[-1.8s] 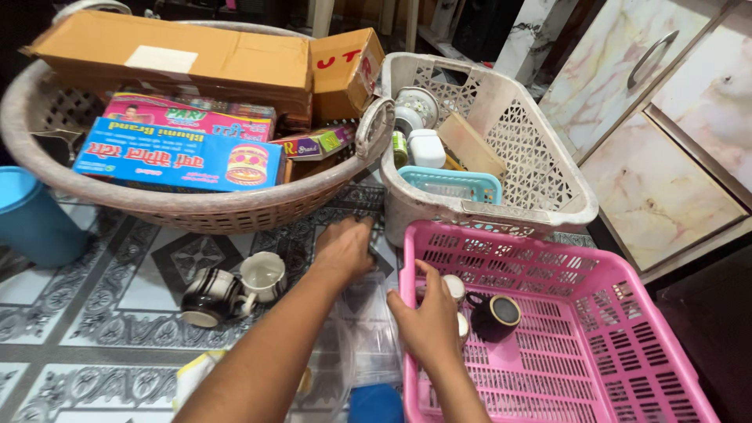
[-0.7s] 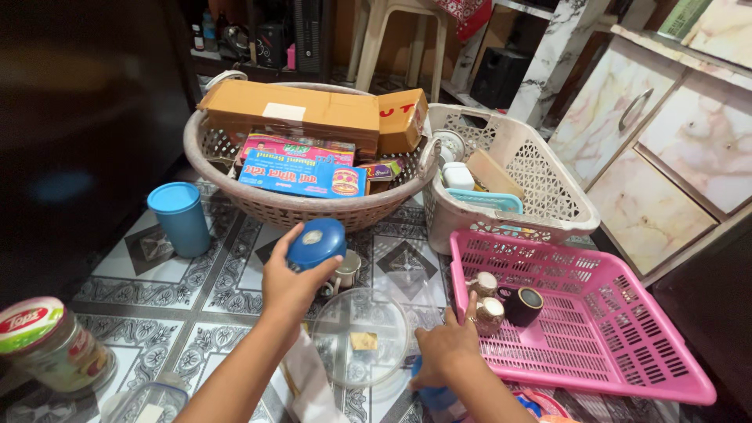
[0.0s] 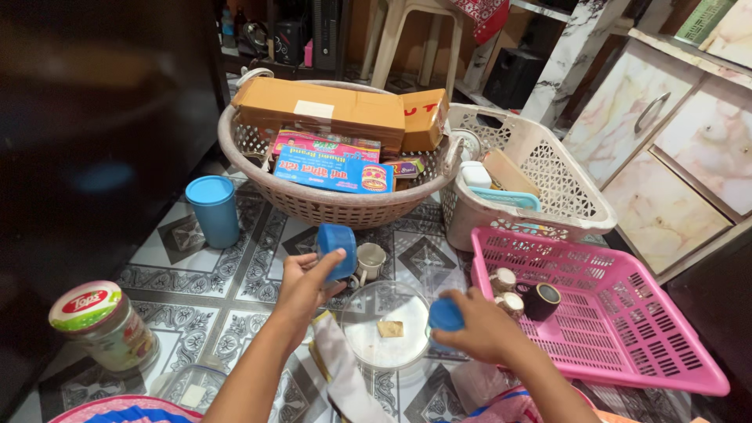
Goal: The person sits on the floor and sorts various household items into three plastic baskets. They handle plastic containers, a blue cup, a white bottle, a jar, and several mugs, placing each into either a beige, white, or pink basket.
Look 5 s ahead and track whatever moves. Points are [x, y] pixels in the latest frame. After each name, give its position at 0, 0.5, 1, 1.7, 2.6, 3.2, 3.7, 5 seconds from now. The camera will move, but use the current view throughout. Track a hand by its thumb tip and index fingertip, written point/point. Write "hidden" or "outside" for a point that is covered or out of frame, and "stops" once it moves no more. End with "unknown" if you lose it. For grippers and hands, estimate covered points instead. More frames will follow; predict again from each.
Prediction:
small blue plastic cup: [336, 250] [348, 265] [362, 273] [366, 277] [398, 240] [364, 253] [357, 250] [375, 256]
small blue plastic cup: [447, 320] [389, 260] [389, 273] [392, 280] [419, 257] [387, 264] [377, 263] [388, 273]
left hand: [339, 254]/[317, 255] [355, 289]/[333, 244] [362, 285]/[347, 252] [367, 289]/[355, 255] [410, 254]/[389, 225] [373, 256]/[359, 239] [364, 245]/[363, 248] [382, 255]/[370, 244]
right hand: [437, 339]/[445, 300] [397, 249]/[392, 253] [396, 268]/[393, 252] [402, 258]/[389, 272] [445, 247]/[417, 253] [418, 258]/[399, 266] [407, 266]/[398, 256] [397, 270]/[395, 247]

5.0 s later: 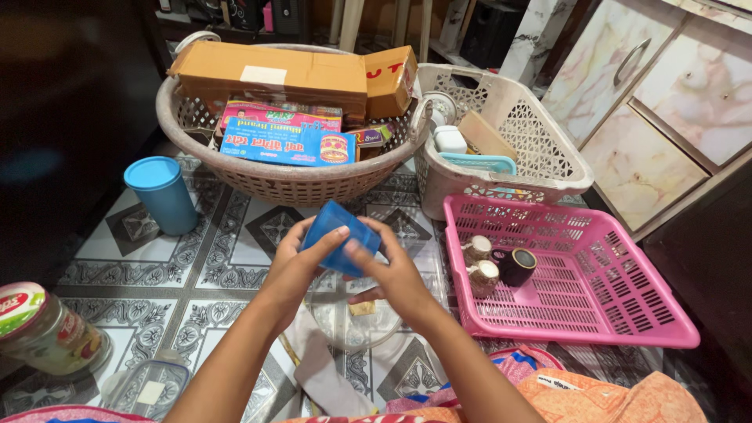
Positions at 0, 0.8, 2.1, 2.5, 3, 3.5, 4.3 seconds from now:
small blue plastic cup: [334, 233] [341, 236] [328, 236] [337, 243] [335, 223] [334, 207] [417, 200]
small blue plastic cup: [358, 248] [366, 252] [349, 252] [351, 262] [354, 243] [354, 231] [403, 215]
left hand: [339, 232]/[330, 220] [342, 231]/[343, 232] [298, 208]/[324, 207] [319, 210]/[337, 212] [316, 201]/[329, 192] [354, 253]/[316, 186] [362, 221]/[352, 192]
right hand: [355, 247]/[357, 222] [362, 240]/[358, 245] [338, 266]/[359, 225] [337, 283]/[370, 245] [364, 248]/[366, 232] [388, 228]/[360, 241] [419, 214]/[433, 196]

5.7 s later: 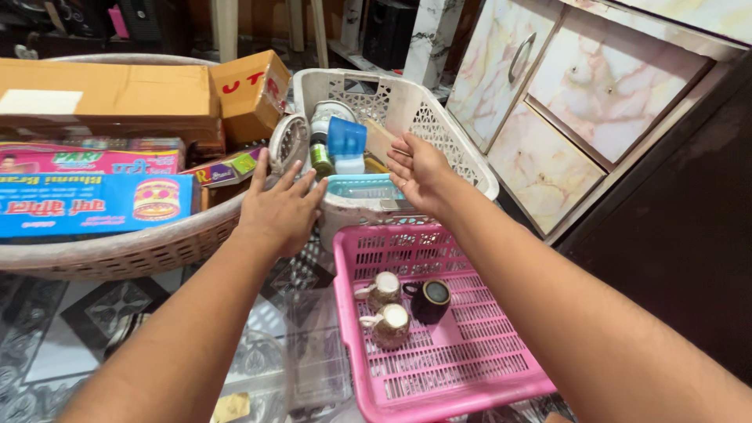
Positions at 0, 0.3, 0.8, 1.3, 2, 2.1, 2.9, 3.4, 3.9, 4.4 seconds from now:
tall light blue lidded tumbler: outside outside outside outside outside outside outside [114, 312] [198, 352] [173, 323]
left hand: [315, 210]/[325, 177] [254, 238]/[280, 178] [27, 354]/[72, 268] outside outside outside outside [39, 232]/outside [156, 309]/[91, 230] [40, 294]/[71, 278]
right hand: [407, 129]/[387, 139] [393, 140]/[372, 150] [247, 201]/[249, 188] [42, 352]/[25, 262] [55, 391]/[26, 268] [53, 392]/[23, 268] outside/[39, 269] [146, 293]/[150, 293] [215, 345]/[207, 320] [193, 353]/[216, 328]

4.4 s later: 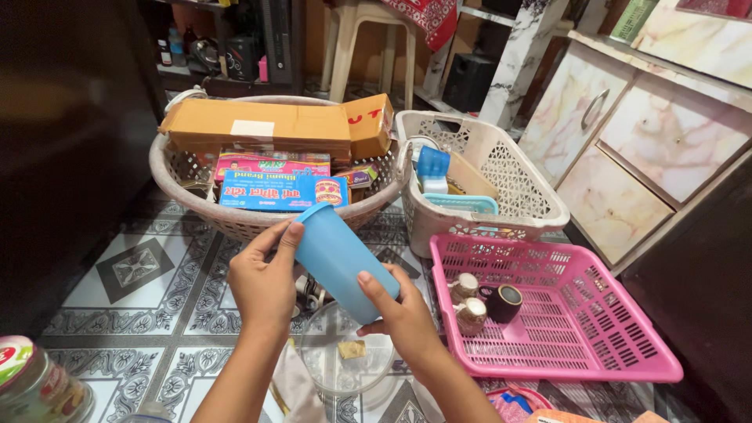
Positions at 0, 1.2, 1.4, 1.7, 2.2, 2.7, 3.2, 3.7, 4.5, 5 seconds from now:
tall light blue lidded tumbler: [344, 263] [508, 253] [554, 220] [514, 196] [509, 209] stops
left hand: [296, 225]/[298, 223] [443, 228]/[441, 199] [442, 232]/[442, 204] [444, 235]/[444, 205] [449, 237]/[442, 199] [450, 234]/[442, 199] [422, 284]/[429, 245] [348, 303]/[356, 276] [432, 360]/[425, 320] [449, 394]/[430, 334]
right hand: [366, 278]/[364, 274] [502, 259]/[525, 252] [539, 223]/[576, 221] [516, 221]/[537, 183] [520, 219]/[514, 194] [490, 219]/[507, 208] [453, 253]/[484, 212] [420, 323]/[417, 296] [448, 330]/[432, 297] [444, 329]/[430, 304]

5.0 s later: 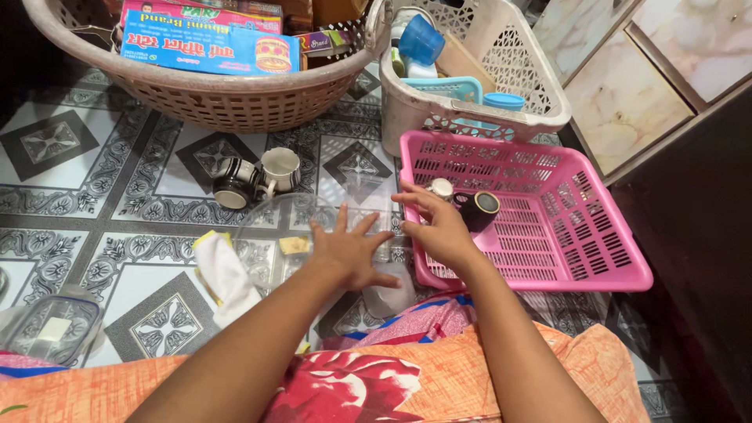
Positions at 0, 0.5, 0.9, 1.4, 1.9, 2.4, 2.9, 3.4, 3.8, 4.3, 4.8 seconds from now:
round clear lid with yellow sticker: [290, 244] [290, 244] [290, 244] [290, 244] [223, 253] [259, 243] [278, 209] [318, 154] [322, 136] [356, 127] [372, 130]
small clear plastic container: [389, 291] [300, 296] [284, 272] stops
left hand: [400, 291]/[390, 232] [304, 296]/[338, 246] [263, 242]/[297, 217] [220, 210]/[224, 187] [222, 230]/[209, 204] [197, 240]/[184, 218] [210, 199]/[215, 210] [240, 172]/[220, 129] [251, 148]/[250, 137] [290, 162]/[288, 141] [315, 191]/[311, 118]
right hand: [404, 226]/[392, 199] [403, 225]/[392, 198] [404, 225]/[387, 203] [364, 219]/[347, 213] [330, 258]/[332, 222] [327, 256]/[330, 235] [342, 204]/[337, 198] [355, 198]/[359, 161] [360, 181]/[409, 139] [411, 150]/[372, 138] [414, 159]/[418, 137]

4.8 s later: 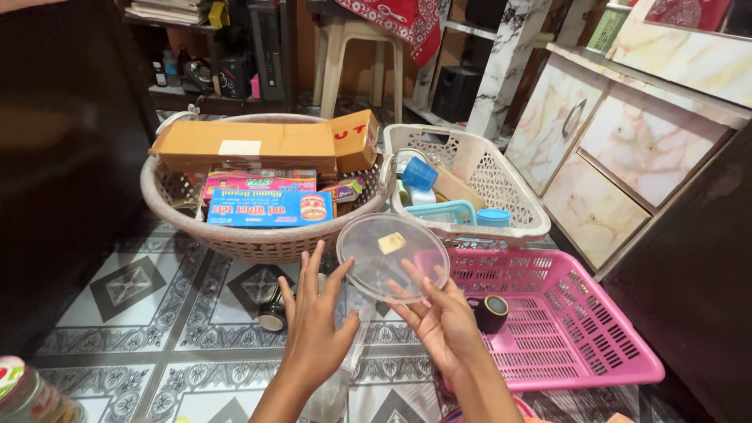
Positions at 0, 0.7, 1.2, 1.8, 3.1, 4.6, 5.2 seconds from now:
round clear lid with yellow sticker: [392, 257] [487, 247] [471, 187] [446, 203] stops
small clear plastic container: [329, 397] [329, 397] [329, 397] [329, 397] [329, 397] [314, 395] [323, 348]
clear clip lid with blue seal: hidden hidden hidden hidden outside [215, 336] [201, 318]
left hand: [356, 316]/[351, 261] [401, 244]/[422, 212] [412, 243]/[425, 211] [382, 248]/[400, 216] outside/[217, 363] [206, 374]/[211, 347] [212, 333]/[203, 330]
right hand: [430, 282]/[430, 262] [509, 272]/[518, 270] [480, 209]/[489, 205] [440, 236]/[457, 209] [314, 418]/[303, 361] [308, 394]/[306, 358] [322, 355]/[325, 314]

